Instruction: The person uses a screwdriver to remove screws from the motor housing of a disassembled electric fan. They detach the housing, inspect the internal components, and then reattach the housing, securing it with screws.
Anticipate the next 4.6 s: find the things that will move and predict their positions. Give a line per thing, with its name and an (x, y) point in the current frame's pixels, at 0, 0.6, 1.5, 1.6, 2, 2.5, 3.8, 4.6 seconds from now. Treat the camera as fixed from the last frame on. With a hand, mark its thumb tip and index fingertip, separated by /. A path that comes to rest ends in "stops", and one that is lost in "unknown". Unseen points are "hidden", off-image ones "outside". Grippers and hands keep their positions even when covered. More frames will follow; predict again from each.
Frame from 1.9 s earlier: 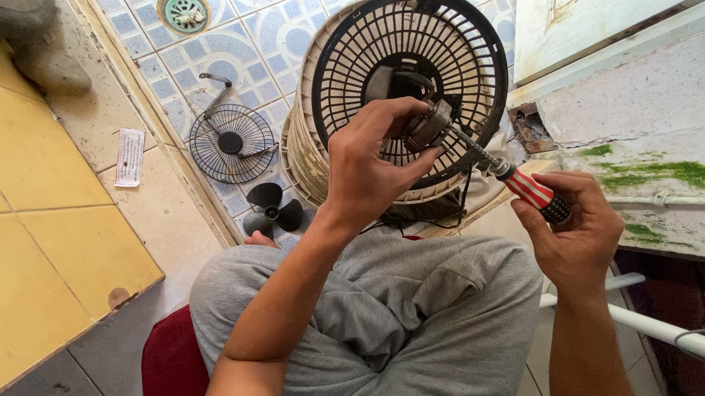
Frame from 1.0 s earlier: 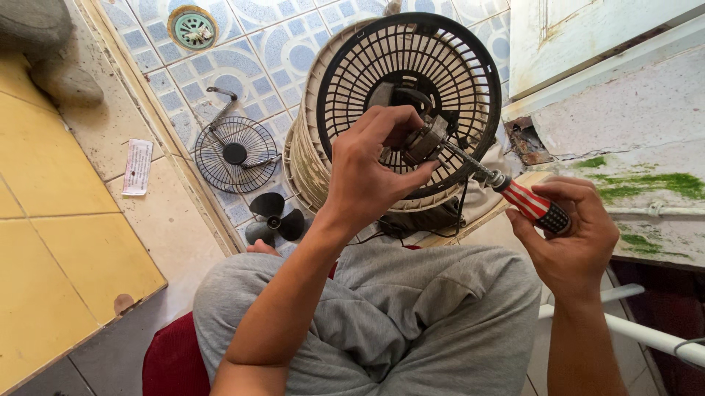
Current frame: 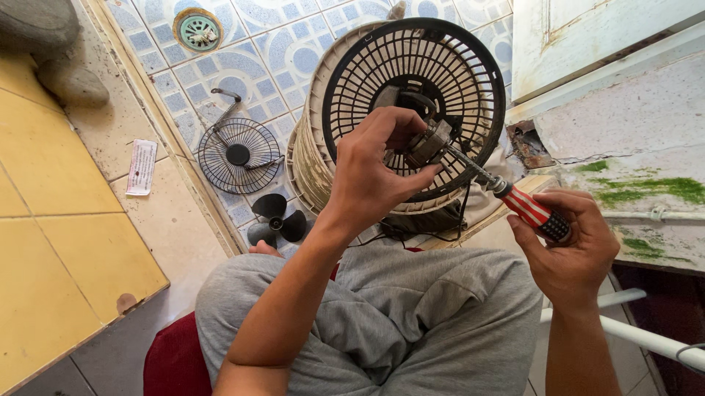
left hand: (434, 163)/(421, 125) (435, 164)/(424, 122) (435, 162)/(425, 118) (434, 162)/(424, 118) (437, 163)/(424, 119) (439, 162)/(425, 114) (439, 156)/(424, 102) (441, 152)/(423, 102)
right hand: (515, 218)/(542, 195) (521, 217)/(546, 201) (523, 215)/(541, 201) (528, 217)/(540, 202) (534, 215)/(537, 202) (518, 222)/(550, 203) (514, 220)/(542, 200) (516, 210)/(548, 200)

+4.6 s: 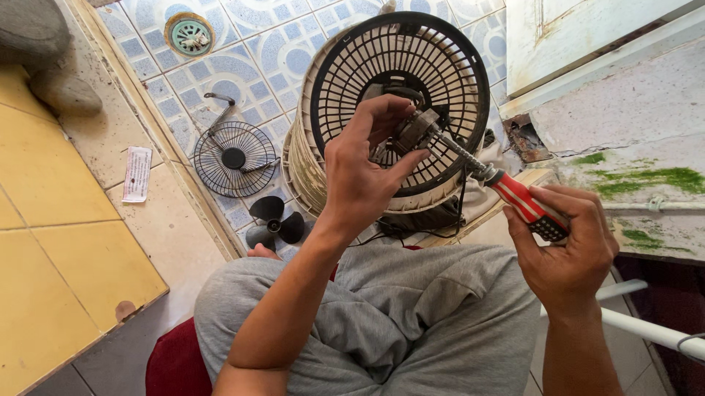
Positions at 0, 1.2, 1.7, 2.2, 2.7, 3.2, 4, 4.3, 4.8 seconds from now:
screwdriver with stars-and-stripes handle: (504, 187) (498, 186) (505, 171) (517, 166) (516, 163) (515, 166) (507, 173) (512, 179) (507, 173)
left hand: (427, 152)/(407, 101) (424, 148)/(397, 97) (431, 142)/(411, 103) (437, 140)/(413, 105) (432, 146)/(411, 110) (434, 145)/(409, 106) (440, 149)/(421, 107) (446, 155)/(429, 110) (441, 155)/(424, 107)
right hand: (506, 207)/(537, 196) (506, 211)/(536, 190) (512, 195)/(533, 172) (521, 188)/(548, 159) (526, 186)/(553, 159) (523, 186)/(542, 164) (537, 174)/(526, 193) (522, 199)/(525, 183) (510, 192)/(519, 165)

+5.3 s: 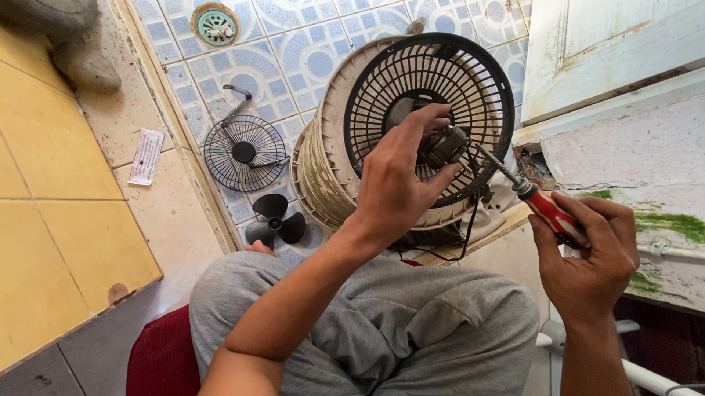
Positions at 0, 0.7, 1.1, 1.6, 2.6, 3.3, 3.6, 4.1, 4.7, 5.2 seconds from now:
screwdriver with stars-and-stripes handle: (534, 198) (539, 157) (517, 122) (505, 122) (486, 115) (543, 94) (549, 95) (561, 106) (561, 104) (555, 101)
left hand: (457, 167)/(444, 108) (455, 164)/(444, 110) (456, 155)/(434, 99) (437, 138)/(416, 89) (442, 159)/(438, 129) (412, 133)/(396, 99) (443, 178)/(440, 132) (432, 180)/(450, 143) (435, 180)/(453, 147) (440, 181)/(454, 140)
right hand: (535, 219)/(559, 205) (494, 188)/(504, 190) (473, 161)/(490, 153) (470, 153)/(483, 134) (439, 149)/(463, 126) (471, 146)/(502, 137) (475, 151)/(505, 138) (480, 157)/(519, 154) (483, 157)/(517, 150) (481, 152)/(516, 141)

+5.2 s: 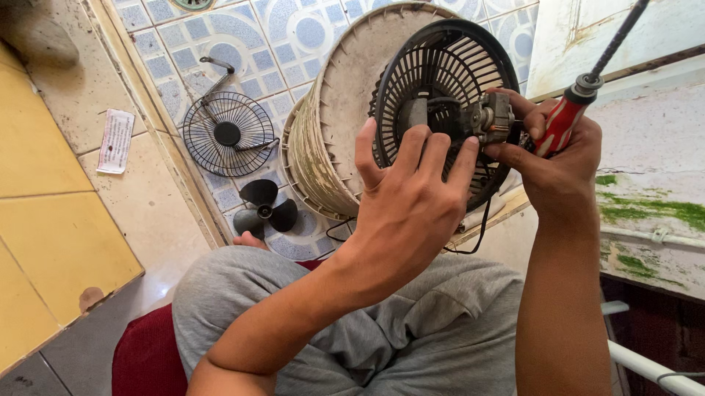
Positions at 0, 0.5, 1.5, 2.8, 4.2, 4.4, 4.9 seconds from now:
screwdriver with stars-and-stripes handle: (582, 93) (567, 95) (565, 91) (555, 94) (543, 94) (548, 94) (552, 93)
left hand: (451, 181)/(469, 136) (461, 184)/(462, 137) (467, 192)/(466, 134) (469, 191)/(461, 141) (470, 193)/(444, 138) (470, 193)/(447, 138) (468, 187)/(454, 130)
right hand: (493, 147)/(534, 137) (482, 146)/(525, 144) (484, 146)/(525, 143) (481, 147)/(521, 145) (471, 159)/(508, 136) (472, 151)/(511, 131) (472, 149)/(511, 133)

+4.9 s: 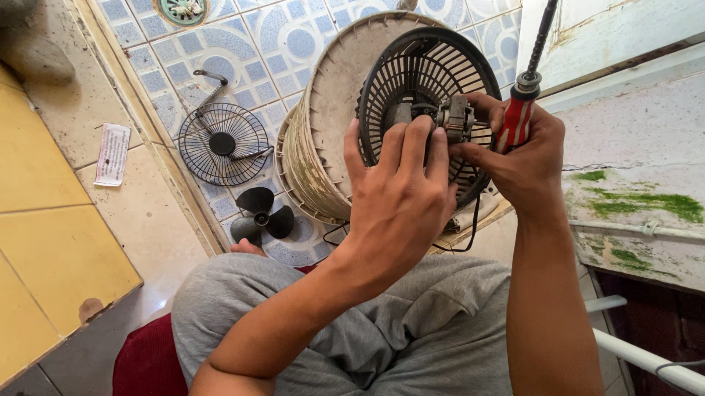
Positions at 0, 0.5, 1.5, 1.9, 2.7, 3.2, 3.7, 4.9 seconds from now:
left hand: (451, 184)/(433, 130) (450, 186)/(434, 130) (444, 180)/(423, 149) (443, 182)/(425, 143) (443, 182)/(428, 138) (444, 182)/(424, 149) (442, 182)/(423, 151) (442, 183)/(422, 140)
right hand: (454, 147)/(490, 131) (467, 141)/(495, 138) stops

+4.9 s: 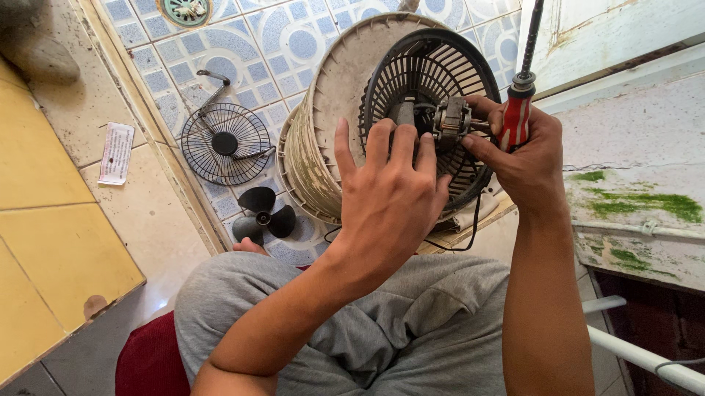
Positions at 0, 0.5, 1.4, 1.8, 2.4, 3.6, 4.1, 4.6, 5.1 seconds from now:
screwdriver with stars-and-stripes handle: (521, 91) (521, 93) (519, 95) (517, 96) (537, 181) (544, 168) (574, 127) stops
right hand: (464, 141)/(494, 138) (464, 142)/(492, 136) (463, 141)/(492, 143) (460, 140)/(492, 140) (536, 193)/(558, 174) (542, 188)/(558, 154) (602, 156)/(599, 134) (640, 135)/(625, 143) (662, 130)/(642, 164)

